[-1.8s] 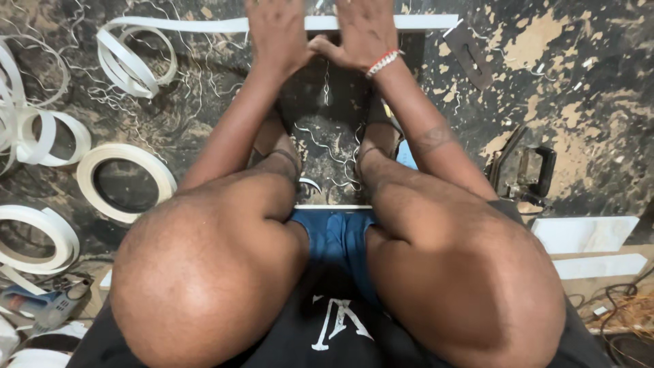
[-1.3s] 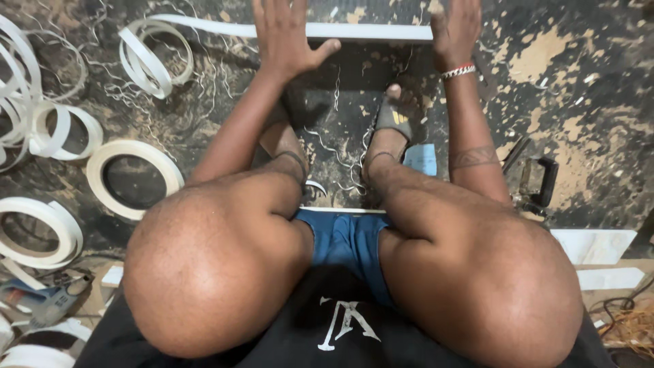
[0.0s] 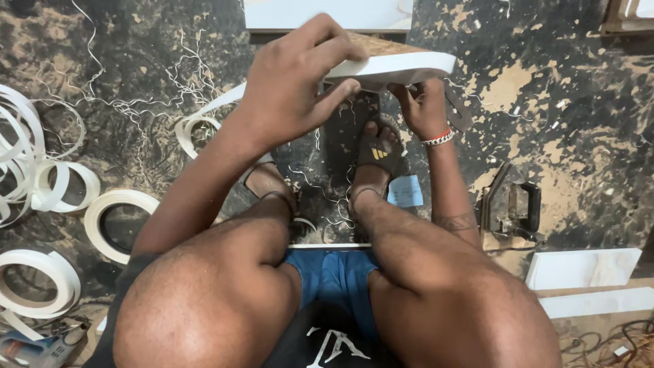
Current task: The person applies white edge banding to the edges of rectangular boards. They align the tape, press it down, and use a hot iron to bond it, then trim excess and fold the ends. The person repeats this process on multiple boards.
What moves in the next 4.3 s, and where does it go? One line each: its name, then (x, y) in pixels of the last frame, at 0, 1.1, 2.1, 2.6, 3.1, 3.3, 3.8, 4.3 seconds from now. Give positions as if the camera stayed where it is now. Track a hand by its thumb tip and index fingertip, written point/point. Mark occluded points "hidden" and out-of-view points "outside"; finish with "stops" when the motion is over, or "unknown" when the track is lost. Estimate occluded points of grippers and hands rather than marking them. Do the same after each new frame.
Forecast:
white marble-patterned board: (373, 63) (376, 82) (400, 78) (393, 78) (398, 73) (401, 80) (402, 80) (385, 77)
loosely coiled white edge banding strip: (199, 125) (202, 120) (217, 112) (226, 108) (210, 117) (200, 119) stops
old clothes iron with black handle: (509, 206) (509, 206) (509, 206) (509, 206) (505, 207) (505, 204) (516, 107) (467, 87)
left hand: (359, 89)/(355, 57) (335, 89)/(334, 66) (378, 84)/(385, 69) (366, 76)/(372, 73) (380, 85)/(395, 72) (388, 89)/(404, 70) (385, 94)/(395, 76) (356, 89)/(369, 76)
right hand: (390, 85)/(394, 79) (413, 88)/(448, 70) (410, 84)/(430, 77) (511, 128)/(525, 120) (540, 185)/(529, 197) (539, 177)/(524, 182) (630, 101)/(571, 86) (561, 48)/(518, 40)

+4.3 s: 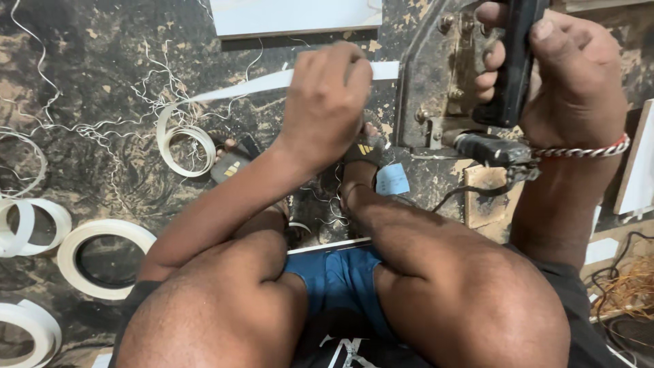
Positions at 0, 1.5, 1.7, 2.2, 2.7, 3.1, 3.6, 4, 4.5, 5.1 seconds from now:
white marble-patterned board: (374, 74) (336, 84) (332, 84) (329, 84) (319, 83) (341, 78) (376, 83) (384, 75) (387, 82) (380, 82)
loosely coiled white edge banding strip: (184, 136) (180, 135) (178, 135) (179, 134) (158, 125) (176, 122) stops
old clothes iron with black handle: (465, 77) (390, 84) (385, 81) (385, 82) (389, 83) (428, 85) (490, 106) (476, 175) (520, 184) (520, 184)
left hand: (346, 88)/(359, 74) (348, 65)/(340, 64) (345, 63)/(338, 64) (342, 61)/(338, 62) (253, 64)/(238, 50) (327, 88)/(333, 73) (337, 87)/(333, 70) (332, 91)/(327, 64) (328, 92)/(329, 88) (350, 88)/(351, 73)
right hand: (542, 33)/(498, 28) (489, 14)/(452, 32) (485, 15)/(445, 24) (476, 18)/(437, 23) (463, 24)/(432, 38) (484, 31)/(450, 33) (557, 81)/(522, 86) (502, 141)/(500, 164) (458, 102)/(483, 71) (391, 82)/(400, 73)

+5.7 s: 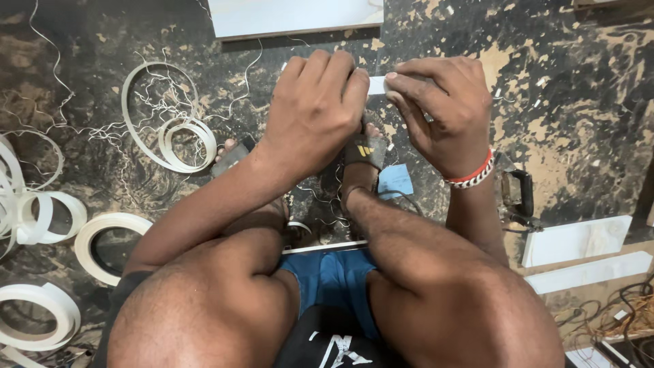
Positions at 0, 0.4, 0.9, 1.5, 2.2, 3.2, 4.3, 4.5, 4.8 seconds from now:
white marble-patterned board: (374, 87) (373, 81) (373, 76) (391, 74) (365, 75) (349, 82) (373, 60) (370, 57) (349, 59)
left hand: (350, 93)/(352, 74) (349, 87)/(355, 63) (353, 92)/(363, 73) (360, 92)/(377, 57) (343, 84)/(349, 57) (323, 94)/(329, 75) (328, 82)/(320, 55) (326, 76)/(318, 48) (319, 72)/(303, 35)
right hand: (388, 95)/(394, 82) (390, 92)/(388, 80) (395, 90)/(403, 64) (401, 81)/(426, 31) (383, 76)/(411, 24) (366, 72)/(381, 15) (271, 45)/(295, 10) (260, 46)/(293, 4) (262, 98)/outside

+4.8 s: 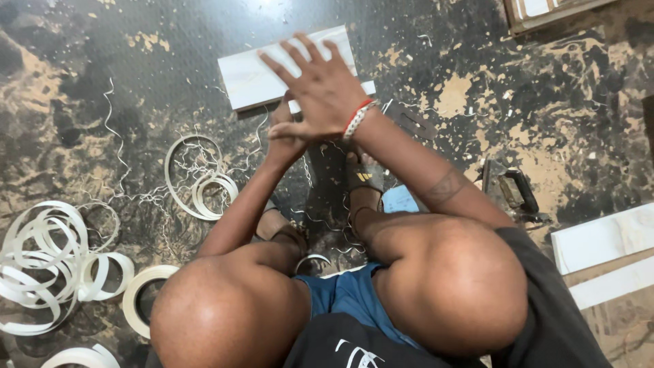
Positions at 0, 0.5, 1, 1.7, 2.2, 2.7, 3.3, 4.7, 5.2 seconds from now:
white marble-patterned board: (332, 100) (331, 106) (335, 118) (338, 104) (340, 108) (341, 106) (340, 102) (335, 105) (324, 107)
left hand: (312, 117)/(297, 93) (335, 122)/(315, 86) (346, 115)/(345, 85) (328, 112)/(316, 93) (324, 105)/(320, 95) (324, 114)/(326, 94) (327, 108)/(329, 87) (312, 108)/(337, 87) (311, 110)/(301, 94)
right hand: (267, 135)/(262, 46) (341, 70)/(315, 8) (299, 93)/(291, 26) (354, 111)/(355, 68) (357, 106)/(352, 86) (355, 105)/(346, 84) (350, 102)/(342, 80) (345, 104)/(354, 87) (350, 106)/(356, 82)

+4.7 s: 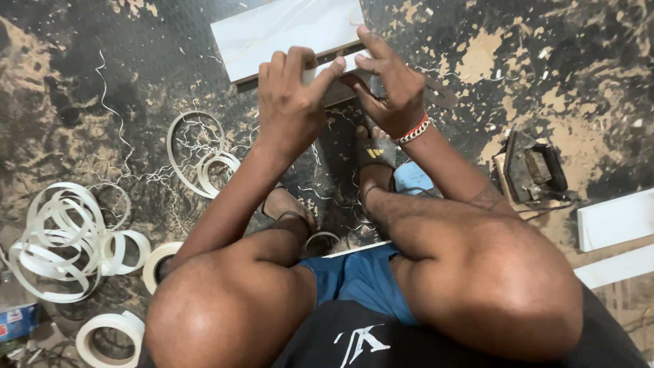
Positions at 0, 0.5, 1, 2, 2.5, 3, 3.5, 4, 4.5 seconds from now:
white marble-patterned board: (339, 80) (328, 82) (322, 81) (329, 88) (349, 70) (328, 69) (344, 54) (343, 105) (341, 101)
flat dark trimming blade: (438, 92) (438, 92) (438, 92) (438, 92) (438, 92) (438, 92) (420, 100) (420, 87) (413, 137)
left hand: (313, 84)/(341, 59) (313, 85)/(301, 68) (305, 91)/(292, 71) (327, 84)/(307, 71) (330, 90)/(321, 74) (304, 81)/(291, 49) (335, 21)/outside (338, 50)/(352, 14) (326, 35)/(332, 7)
right hand: (352, 77)/(362, 58) (357, 80)/(363, 52) (341, 88)/(356, 49) (292, 32)/(315, 16) (227, 92)/(272, 43) (348, 55)/outside (412, 108)/(422, 91) (419, 90)/(425, 80) (403, 135)/(401, 131)

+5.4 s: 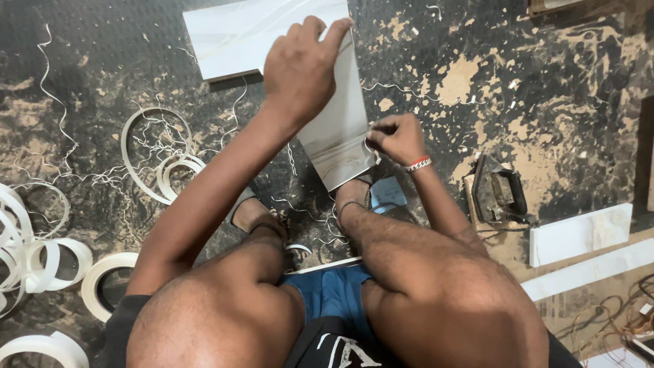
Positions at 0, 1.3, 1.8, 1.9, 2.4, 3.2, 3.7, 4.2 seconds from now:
white marble-patterned board: (337, 118) (345, 109) (359, 106) (358, 105) (360, 111) (348, 137) (291, 126) (344, 52)
flat dark trimming blade: (380, 133) (397, 69) (423, 42) (424, 34) outside (424, 58) (354, 187) (375, 119)
left hand: (320, 51)/(345, 22) (326, 63)/(290, 38) (326, 75)/(307, 61) (327, 73)/(312, 62) (335, 69)/(322, 58) (315, 84)/(288, 51) (258, 100)/(249, 90) (266, 115)/(257, 86)
right hand: (370, 133)/(374, 128) (395, 45)/(392, 44) (414, 32)/(410, 23) (414, 32)/(411, 23) (387, 42)/(389, 33) (324, 67)/(329, 61) (331, 170)/(333, 181) (385, 79)/(382, 108)

